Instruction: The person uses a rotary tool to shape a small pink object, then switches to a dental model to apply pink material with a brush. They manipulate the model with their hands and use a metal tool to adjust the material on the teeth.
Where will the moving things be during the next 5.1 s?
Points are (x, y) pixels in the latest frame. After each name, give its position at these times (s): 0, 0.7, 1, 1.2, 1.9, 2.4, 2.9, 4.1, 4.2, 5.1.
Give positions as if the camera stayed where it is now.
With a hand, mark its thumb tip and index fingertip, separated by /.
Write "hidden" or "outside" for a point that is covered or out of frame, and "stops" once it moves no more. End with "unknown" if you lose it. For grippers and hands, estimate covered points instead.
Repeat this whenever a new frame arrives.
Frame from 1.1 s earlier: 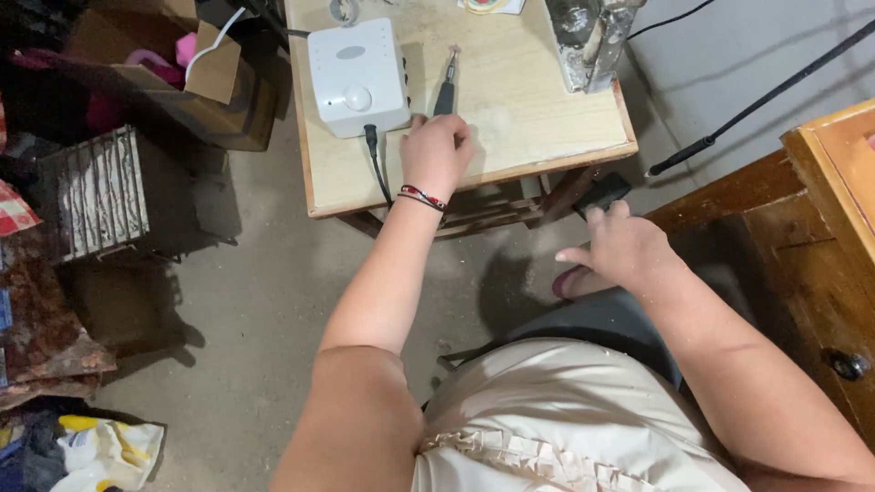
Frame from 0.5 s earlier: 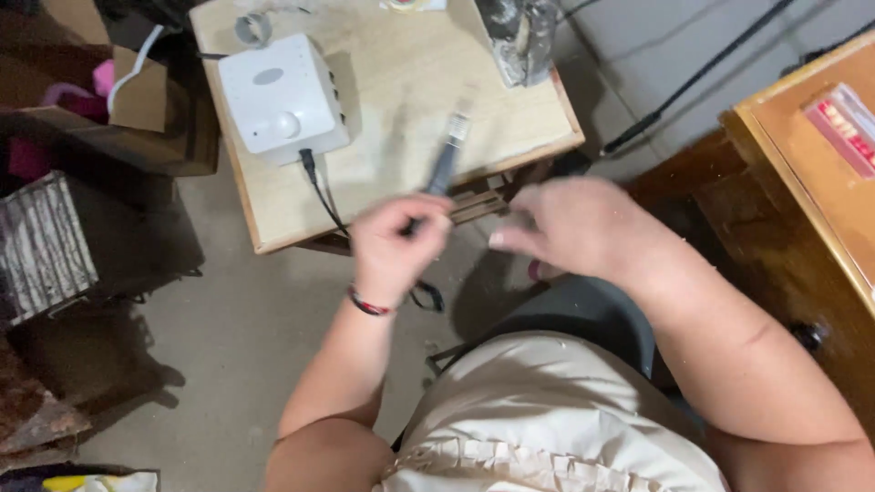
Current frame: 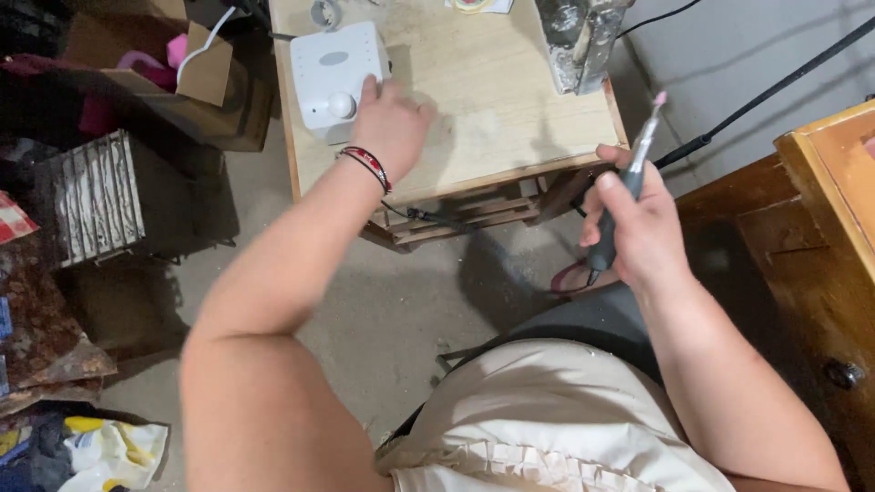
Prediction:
corded rotary handpiece with pink bit: (626, 189) (648, 236) (672, 244) (678, 241) (646, 272) (643, 270) (652, 270) (660, 273) stops
small artificial tooth: hidden (599, 225) (620, 240) (624, 247) (638, 267) (638, 265) (642, 267) (648, 270) stops
left hand: (396, 134)/(417, 118) (595, 226)/(600, 213) (618, 246)/(622, 236) (624, 247)/(620, 242) (645, 271)/(635, 265) (641, 264)/(634, 263) (647, 268)/(639, 265) (651, 270)/(646, 265) (652, 271)/(647, 268) (654, 271)/(643, 275)
right hand: (602, 176)/(600, 154) (608, 222)/(603, 251) (619, 241)/(623, 256) (632, 237)/(622, 259) (616, 281)/(631, 283) (619, 274)/(629, 284) (624, 275)/(637, 284) (630, 279)/(649, 282) (635, 280)/(646, 291) (630, 281)/(652, 284)

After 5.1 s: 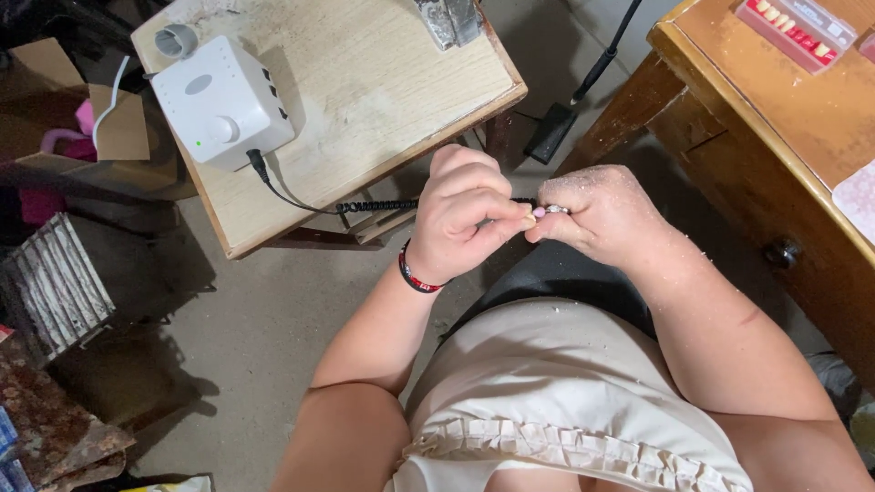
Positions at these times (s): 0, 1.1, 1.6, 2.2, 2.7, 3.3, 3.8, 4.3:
corded rotary handpiece with pink bit: (556, 209) (554, 211) (552, 212) (550, 212) (594, 215) (598, 193) (581, 200) (585, 162)
small artificial tooth: (529, 216) (528, 217) (528, 218) (524, 212) (528, 213) (538, 208) (529, 193) hidden
left hand: (534, 212)/(524, 218) (531, 210)/(520, 215) (532, 215)/(527, 213) (529, 210)/(522, 212) (533, 216)/(522, 216) (546, 217)/(540, 208) (529, 202)/(526, 194) (428, 155)/(428, 157)
right hand: (523, 227)/(558, 221) (525, 231)/(558, 219) (525, 224)/(542, 230) (521, 216)/(546, 226) (530, 220)/(525, 215) (539, 209)/(541, 201) (532, 185)/(538, 188) (562, 210)/(590, 161)

